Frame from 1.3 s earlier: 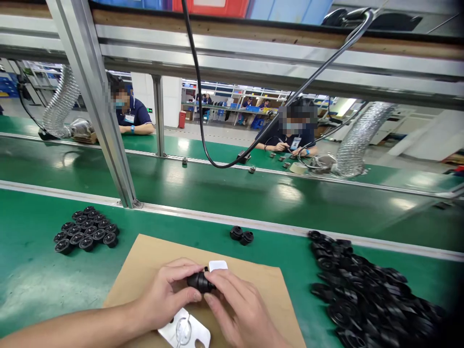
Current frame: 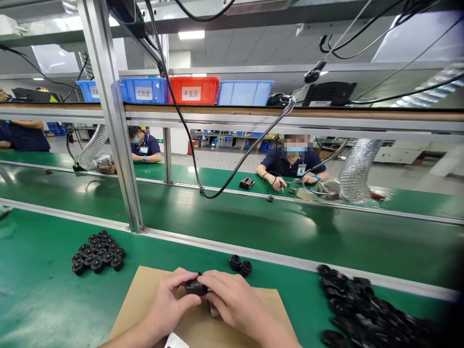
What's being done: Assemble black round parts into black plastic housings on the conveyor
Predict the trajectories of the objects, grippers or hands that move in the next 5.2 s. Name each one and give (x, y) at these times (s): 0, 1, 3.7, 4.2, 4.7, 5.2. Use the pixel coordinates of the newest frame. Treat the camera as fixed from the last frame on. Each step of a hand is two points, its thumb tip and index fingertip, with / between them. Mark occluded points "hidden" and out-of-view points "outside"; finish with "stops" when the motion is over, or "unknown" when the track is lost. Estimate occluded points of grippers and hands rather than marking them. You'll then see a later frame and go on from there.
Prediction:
black plastic housing: (201, 287) (206, 287) (225, 254) stops
black round part: hidden hidden (130, 275) (130, 271) (133, 270) (203, 270)
black plastic housing: hidden hidden hidden hidden (294, 259) (223, 269)
left hand: (203, 299)/(201, 278) (199, 294)/(201, 277) (131, 234)/(134, 232) (124, 282)/(126, 272) (130, 278)/(136, 264) (208, 277)/(205, 261)

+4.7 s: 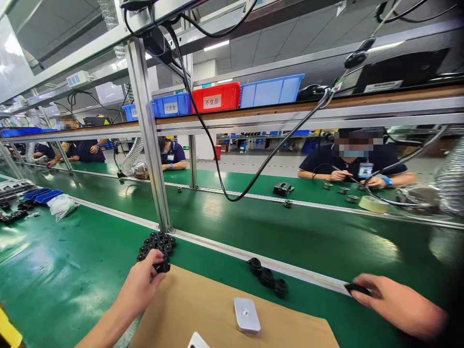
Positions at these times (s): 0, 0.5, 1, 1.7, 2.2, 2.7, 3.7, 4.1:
black round part: (162, 266) (230, 279) (229, 286) (228, 288) (227, 287) (227, 287) (231, 285) (230, 283)
black plastic housing: (357, 290) (253, 280) (241, 285) (240, 290) (240, 290) (240, 290) (241, 288) (241, 284)
left hand: (160, 273)/(165, 260) (235, 285)/(232, 269) (228, 291)/(232, 274) (233, 293)/(232, 279) (233, 294)/(231, 278) (234, 294)/(232, 279) (226, 278)/(230, 268) (226, 291)/(230, 271)
right hand: (351, 286)/(354, 288) (256, 290)/(248, 277) (247, 295)/(238, 282) (249, 299)/(233, 284) (246, 297)/(233, 284) (245, 300)/(236, 287) (235, 285)/(246, 299) (239, 287)/(242, 287)

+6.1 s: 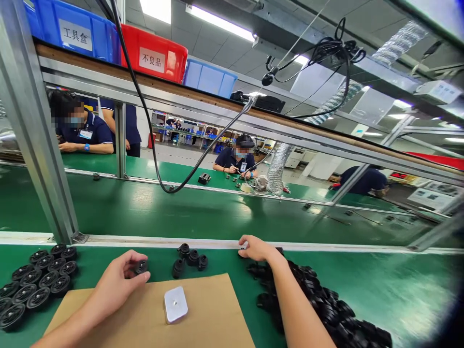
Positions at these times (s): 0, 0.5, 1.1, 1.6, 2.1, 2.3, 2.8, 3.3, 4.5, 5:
black round part: (141, 267) (152, 282) (148, 278) (148, 278) (147, 280) (147, 281) (148, 282) (148, 285) (153, 270) hidden
black plastic housing: (244, 249) (179, 256) (159, 273) (158, 274) (158, 276) (156, 277) (160, 277) (160, 282) (166, 267) (166, 265)
left hand: (151, 271)/(148, 265) (159, 292)/(161, 271) (158, 287)/(158, 272) (157, 287)/(158, 267) (157, 289)/(160, 269) (157, 289)/(161, 270) (157, 289)/(160, 270) (158, 291)/(161, 270) (148, 282)/(155, 258) (104, 250)/(101, 242)
right hand: (238, 249)/(241, 248) (179, 257)/(176, 250) (161, 279)/(155, 272) (165, 278)/(155, 272) (166, 278)/(156, 276) (166, 276)/(154, 281) (165, 283)/(158, 276) (161, 279)/(169, 289) (166, 273)/(164, 269) (179, 269)/(160, 260)

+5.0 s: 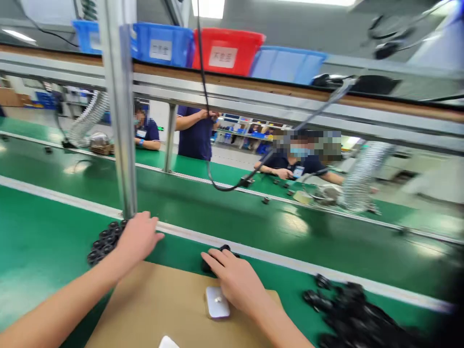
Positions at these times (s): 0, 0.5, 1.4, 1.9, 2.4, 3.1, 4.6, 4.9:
black round part: hidden hidden (160, 250) hidden hidden (169, 246) (198, 285) (199, 284)
black plastic housing: hidden hidden (310, 275) (307, 278) (310, 277) (239, 266) (206, 278) (205, 276)
left hand: (157, 234)/(154, 226) (143, 231)/(143, 228) unknown
right hand: (223, 272)/(204, 256) (308, 266)/(318, 266) (303, 280)/(309, 275) (303, 282)/(307, 276) (300, 274)/(305, 271) (236, 277)/(233, 261) (211, 284)/(202, 272) (213, 280)/(203, 271)

